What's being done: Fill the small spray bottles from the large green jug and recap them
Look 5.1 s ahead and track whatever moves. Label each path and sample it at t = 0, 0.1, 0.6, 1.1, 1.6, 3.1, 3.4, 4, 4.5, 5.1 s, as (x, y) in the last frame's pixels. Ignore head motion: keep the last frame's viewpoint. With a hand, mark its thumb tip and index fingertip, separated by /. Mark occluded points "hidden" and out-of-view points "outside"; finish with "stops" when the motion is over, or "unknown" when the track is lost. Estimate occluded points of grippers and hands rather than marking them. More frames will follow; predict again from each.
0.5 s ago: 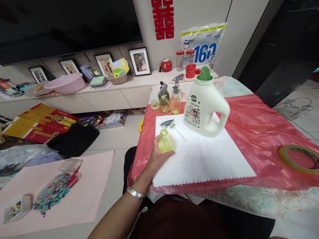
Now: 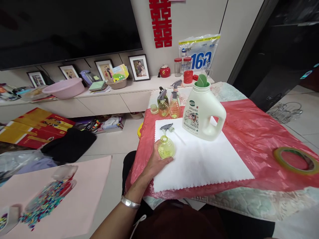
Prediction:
yellow ribbed spray bottle: (166, 147) (165, 147) (167, 150) (168, 150) (168, 149) (160, 151) (161, 150) (165, 151) stops
grey trigger spray head: (167, 127) (167, 127) (167, 127) (167, 126) (195, 112) (165, 140) (165, 141) (163, 139) stops
left hand: (174, 157)/(162, 140) (173, 157)/(162, 140) (172, 158)/(161, 141) (172, 157)/(161, 141) (173, 158)/(164, 141) (163, 153)/(161, 139) (167, 146)/(164, 138) (165, 146)/(163, 138) stops

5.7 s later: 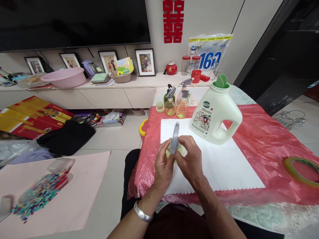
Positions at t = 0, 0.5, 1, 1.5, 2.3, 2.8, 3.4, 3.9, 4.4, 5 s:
left hand: (173, 152)/(170, 141) (174, 150)/(172, 141) (173, 149)/(171, 143) (173, 150)/(172, 146) (175, 147)/(173, 141) (178, 147)/(172, 141) (175, 149)/(174, 141) (178, 148)/(172, 141) (174, 144)/(174, 140) (169, 143)/(172, 139)
right hand: (175, 148)/(174, 142) (173, 147)/(176, 143) (174, 148)/(175, 143) (173, 148)/(172, 144) (170, 150)/(174, 140) (172, 150)/(174, 142) (171, 152)/(174, 141) (172, 153)/(174, 139) (176, 147)/(171, 141) (172, 150)/(172, 138)

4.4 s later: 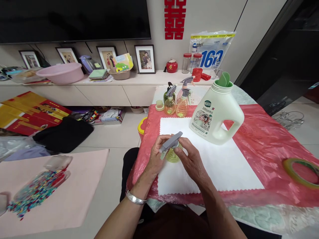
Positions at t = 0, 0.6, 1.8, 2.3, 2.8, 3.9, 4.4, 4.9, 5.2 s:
yellow ribbed spray bottle: (172, 155) (174, 153) (173, 154) (175, 152) (187, 155) (257, 113) (253, 110) (250, 106) (250, 106)
grey trigger spray head: (171, 141) (172, 139) (173, 137) (185, 136) (206, 121) (277, 94) (268, 93) (260, 92) (260, 92)
left hand: (173, 144)/(174, 140) (168, 143)/(171, 139) (168, 142)/(171, 141) (167, 149)/(169, 145) (182, 167)/(185, 145) (170, 148)/(171, 138) (169, 148)/(172, 136) (167, 149)/(171, 141) (174, 127)/(173, 119)
right hand: (175, 147)/(171, 141) (172, 150)/(171, 137) (174, 146)/(172, 139) (174, 150)/(178, 140) (198, 152)/(196, 134) (249, 112)/(265, 103) unknown

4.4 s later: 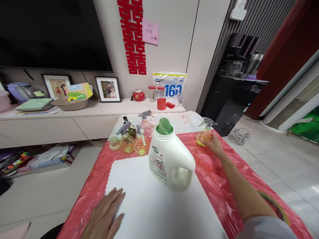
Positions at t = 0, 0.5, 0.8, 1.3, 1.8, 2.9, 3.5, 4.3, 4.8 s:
yellow ribbed spray bottle: (142, 146) (142, 146) (142, 146) hidden hidden (127, 233) (134, 222) (134, 222) (138, 219)
grey trigger spray head: (140, 131) (140, 131) (140, 131) hidden hidden outside (123, 219) (121, 214) (111, 224)
left hand: (119, 215)/(123, 194) (116, 217)/(126, 198) (125, 180)/(126, 166) unknown

